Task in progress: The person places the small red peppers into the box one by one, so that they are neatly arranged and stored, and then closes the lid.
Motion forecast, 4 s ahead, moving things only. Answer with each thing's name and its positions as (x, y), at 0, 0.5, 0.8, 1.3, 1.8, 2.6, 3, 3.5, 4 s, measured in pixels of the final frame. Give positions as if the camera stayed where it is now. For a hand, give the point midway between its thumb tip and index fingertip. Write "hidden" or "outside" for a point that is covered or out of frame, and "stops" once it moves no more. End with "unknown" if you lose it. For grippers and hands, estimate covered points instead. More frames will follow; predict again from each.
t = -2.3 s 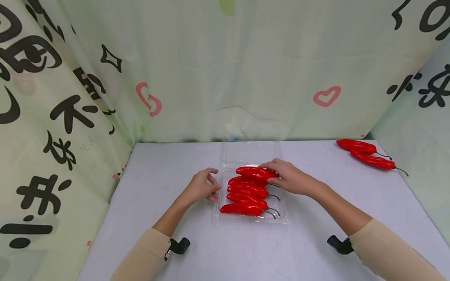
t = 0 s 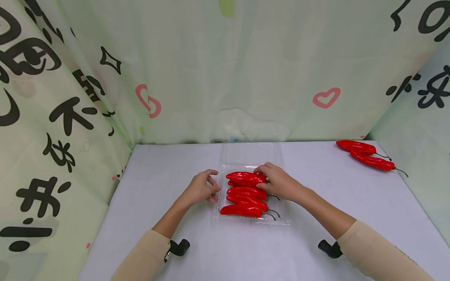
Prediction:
right hand: (264, 180) (264, 180) (264, 180) (264, 180) (265, 180) (283, 171) (298, 169) (320, 168) (337, 164)

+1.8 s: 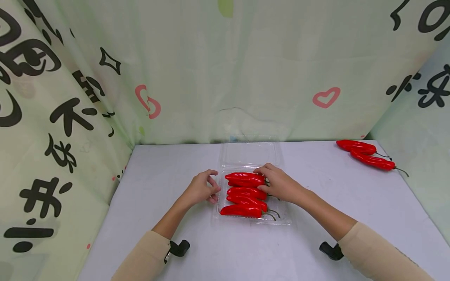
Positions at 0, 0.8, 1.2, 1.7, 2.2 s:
right hand: (265, 180) (283, 171) (298, 169) (320, 167) (337, 164)

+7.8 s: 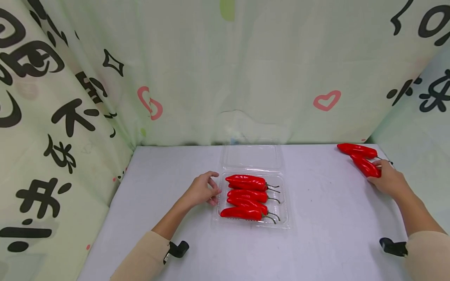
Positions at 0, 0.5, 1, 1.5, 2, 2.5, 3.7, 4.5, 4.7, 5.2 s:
red chili pepper: hidden hidden (353, 164) (339, 161) (324, 160) (307, 162) (281, 171) (270, 179) (268, 180) (259, 185)

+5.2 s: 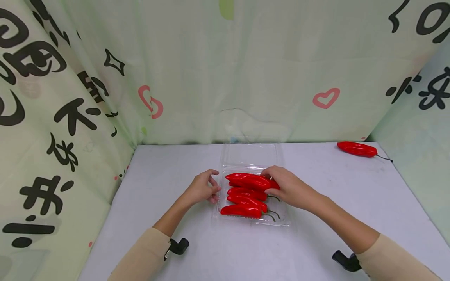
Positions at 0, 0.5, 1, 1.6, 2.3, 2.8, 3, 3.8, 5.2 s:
red chili pepper: (259, 183) (253, 184) (248, 187) stops
right hand: (272, 184) (267, 186) (262, 189) (261, 191) (260, 191) (260, 191) (260, 190) (261, 191) (275, 187)

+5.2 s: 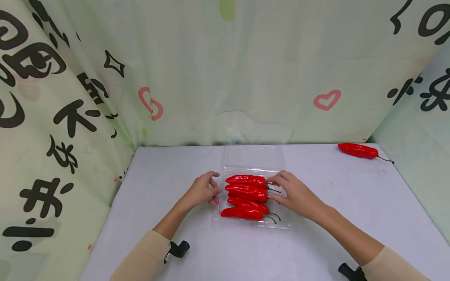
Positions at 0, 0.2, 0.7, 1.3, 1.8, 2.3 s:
right hand: (276, 189) (282, 187) (299, 180) (326, 171) (341, 166) (352, 161)

